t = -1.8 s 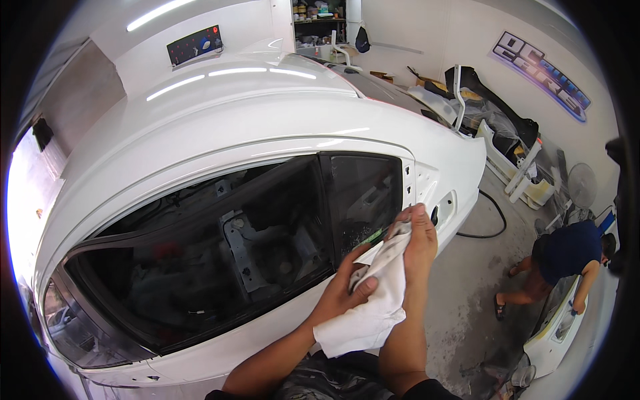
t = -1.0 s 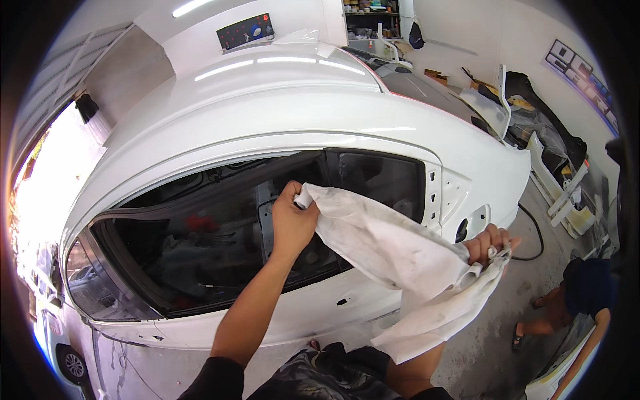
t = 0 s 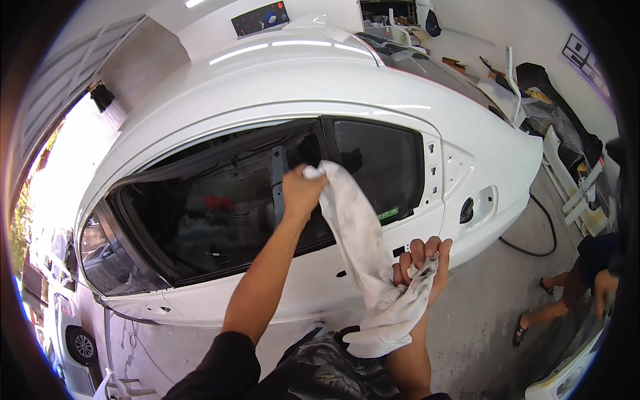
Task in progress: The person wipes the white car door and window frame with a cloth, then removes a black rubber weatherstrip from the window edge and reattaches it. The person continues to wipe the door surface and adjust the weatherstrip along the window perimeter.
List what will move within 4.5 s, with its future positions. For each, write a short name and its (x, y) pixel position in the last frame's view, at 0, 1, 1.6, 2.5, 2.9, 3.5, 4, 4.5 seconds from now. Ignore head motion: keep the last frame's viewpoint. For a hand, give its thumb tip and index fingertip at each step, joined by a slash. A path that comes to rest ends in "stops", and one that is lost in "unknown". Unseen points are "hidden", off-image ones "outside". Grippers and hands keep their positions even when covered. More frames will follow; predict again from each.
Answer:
white cloth: (368, 262) (388, 332) (398, 355) (411, 356) (407, 375) hidden hidden outside
black rubber weatherstrip: (205, 155) (205, 155) (205, 155) (221, 159) (221, 153) (219, 150) (212, 148) (234, 159)
left hand: (327, 170)/(317, 171) (346, 142)/(309, 137) (337, 232)/(310, 202) (328, 174)/(328, 177) (340, 220)/(335, 217) (337, 215)/(335, 216) (335, 223)/(332, 222) (409, 303)/(416, 277)
right hand: (453, 239)/(430, 252) (441, 305)/(424, 312) (451, 328)/(434, 332) (459, 339)/(445, 347) (455, 355)/(442, 360) outside outside (425, 388)/(422, 383)

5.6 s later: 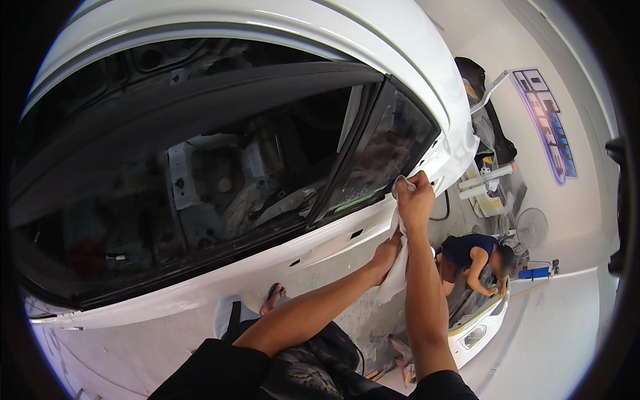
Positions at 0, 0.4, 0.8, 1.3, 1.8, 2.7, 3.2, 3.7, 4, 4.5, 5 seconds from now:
white cloth: (397, 262) (400, 264) (398, 263) (405, 246) (397, 247) (404, 275) (394, 307) hidden hidden hidden hidden
black rubber weatherstrip: (190, 100) (190, 100) (190, 100) (190, 100) (190, 100) (190, 100) (190, 100) (190, 100) (190, 100) (190, 100) (43, 104)
left hand: (399, 231)/(410, 240) (399, 230)/(412, 245) (398, 227)/(411, 244) (399, 236)/(407, 250) (396, 228)/(405, 242) (406, 267)/(399, 252) (389, 314)/(385, 298) (300, 163)/(268, 141) (331, 175)/(291, 138) unknown
right hand: (403, 177)/(411, 186) (403, 178)/(411, 187) (400, 179)/(409, 188) (410, 184)/(412, 189) (400, 177)/(406, 187) (439, 261)/(435, 253) (407, 300)/(401, 297) (348, 311)/(352, 311) (354, 282)/(356, 280) (150, 286)/(172, 267) unknown

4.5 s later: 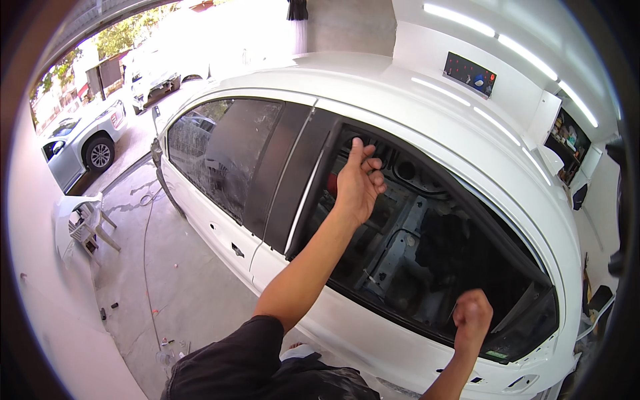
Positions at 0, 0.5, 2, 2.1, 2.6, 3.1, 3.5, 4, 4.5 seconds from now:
black rubber weatherstrip: (430, 168) (424, 165) (424, 177) (424, 175) (427, 182) (421, 189) (425, 187) (413, 190) (417, 192)
left hand: (360, 144)/(376, 153) (343, 169)/(331, 138) (342, 170)/(337, 148) (339, 181)/(334, 160) (322, 206)/(330, 193) (316, 216)/(325, 201) (319, 217)/(329, 203) (329, 181)/(331, 160) (344, 136)/(348, 124)
right hand: (469, 302)/(459, 306) (367, 136)/(368, 147) (362, 140)/(361, 154) (358, 139)/(357, 160) (358, 137)/(358, 168) (365, 143)/(356, 170) (359, 134)/(357, 172) (369, 141)/(358, 163) (398, 149)/(376, 167)

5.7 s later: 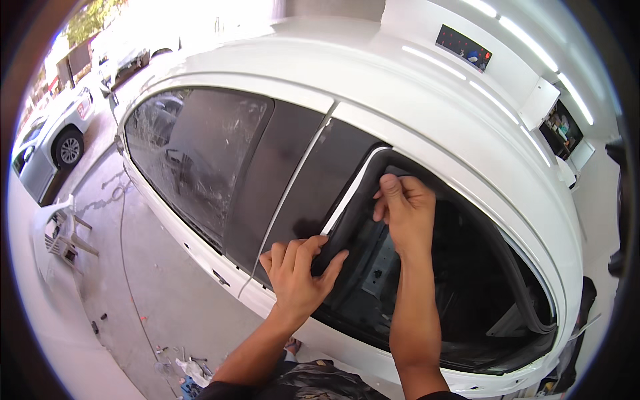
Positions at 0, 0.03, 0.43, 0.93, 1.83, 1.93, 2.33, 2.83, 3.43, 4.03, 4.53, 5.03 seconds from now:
black rubber weatherstrip: (425, 175) (421, 174) (416, 164) (417, 161) (420, 154) (414, 154) (418, 152) (415, 152) (419, 152) (410, 151) (412, 149) (400, 145)
left hand: (346, 249)/(325, 230) (343, 253)/(323, 236) (345, 255)/(329, 244) (340, 268)/(336, 253) (341, 272)/(326, 253) (341, 272)/(328, 256) (336, 272)/(319, 271) (335, 278)/(323, 262) (333, 277)/(316, 268) (345, 262)/(330, 246) (322, 280)/(310, 267) (307, 280)/(304, 269)
right hand: (383, 168)/(376, 195) (380, 168)/(375, 198) (395, 158)/(386, 200) (355, 227)/(359, 236) (353, 249)/(358, 238) (345, 249)/(350, 239) (334, 255)/(350, 257) (350, 242)/(364, 233) (350, 238)/(360, 226) (352, 224)/(352, 226) (352, 228)/(353, 212) (327, 262)/(323, 257)

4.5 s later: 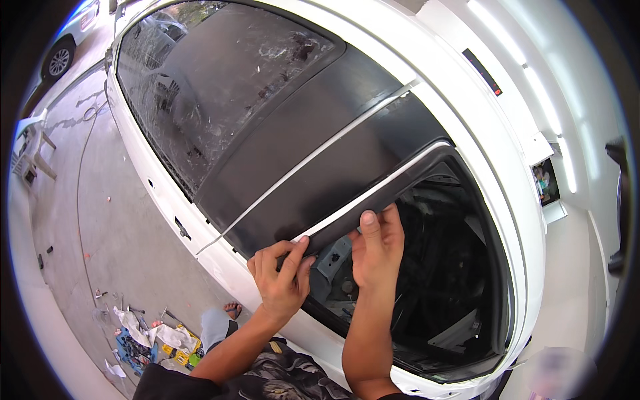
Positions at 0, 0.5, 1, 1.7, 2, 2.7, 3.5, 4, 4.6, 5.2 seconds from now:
black rubber weatherstrip: (449, 153) (428, 144) (404, 150) (399, 139) (403, 128) (366, 78) (300, 168) (294, 161) (321, 115) (316, 132)
left hand: (310, 257)/(303, 241) (294, 254)/(295, 241) (274, 244)/(273, 235) (277, 242)/(275, 234) (273, 238)/(269, 235) (277, 234)/(267, 226) (289, 234)/(278, 222) (289, 234)/(273, 218) (280, 234)/(270, 225) (285, 249)/(277, 235)
right hand: (368, 211)/(368, 193) (322, 238)/(314, 232) (311, 217)/(317, 191) (300, 232)/(292, 222) (283, 244)/(280, 236) (263, 270)/(264, 245) (261, 258)/(258, 229) (260, 249)/(259, 221) (262, 257)/(260, 234) (271, 250)/(268, 240)

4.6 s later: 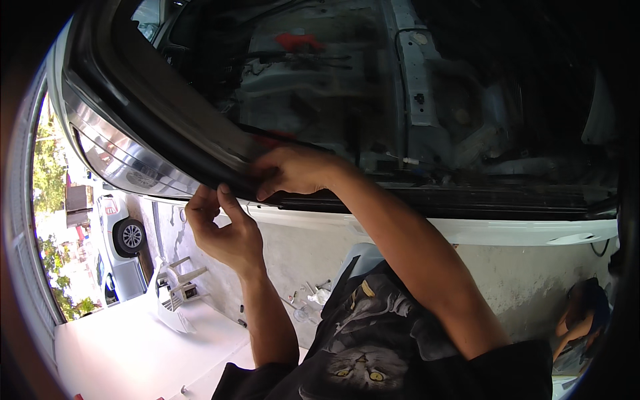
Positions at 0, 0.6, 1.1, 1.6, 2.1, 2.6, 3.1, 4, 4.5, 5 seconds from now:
black rubber weatherstrip: (130, 115) (164, 102) outside outside outside outside outside (209, 1) outside outside
left hand: (221, 185)/(211, 188) (245, 188)/(228, 185) (279, 196)/(264, 197) (291, 189)/(276, 195) (290, 190)/(280, 196) (280, 179)/(265, 189) (267, 183)/(254, 188) (224, 156)/(217, 181) (221, 143)/(215, 163) (119, 135)/(115, 166)
right hand: (260, 202)/(251, 182) (259, 189)/(255, 182) (267, 174)/(256, 161) (255, 164)/(259, 152) (261, 172)/(262, 161) (260, 163)/(259, 149) (246, 162)/(250, 152) (177, 132)/(183, 115) (184, 111)/(193, 102) (150, 71)/(178, 63)

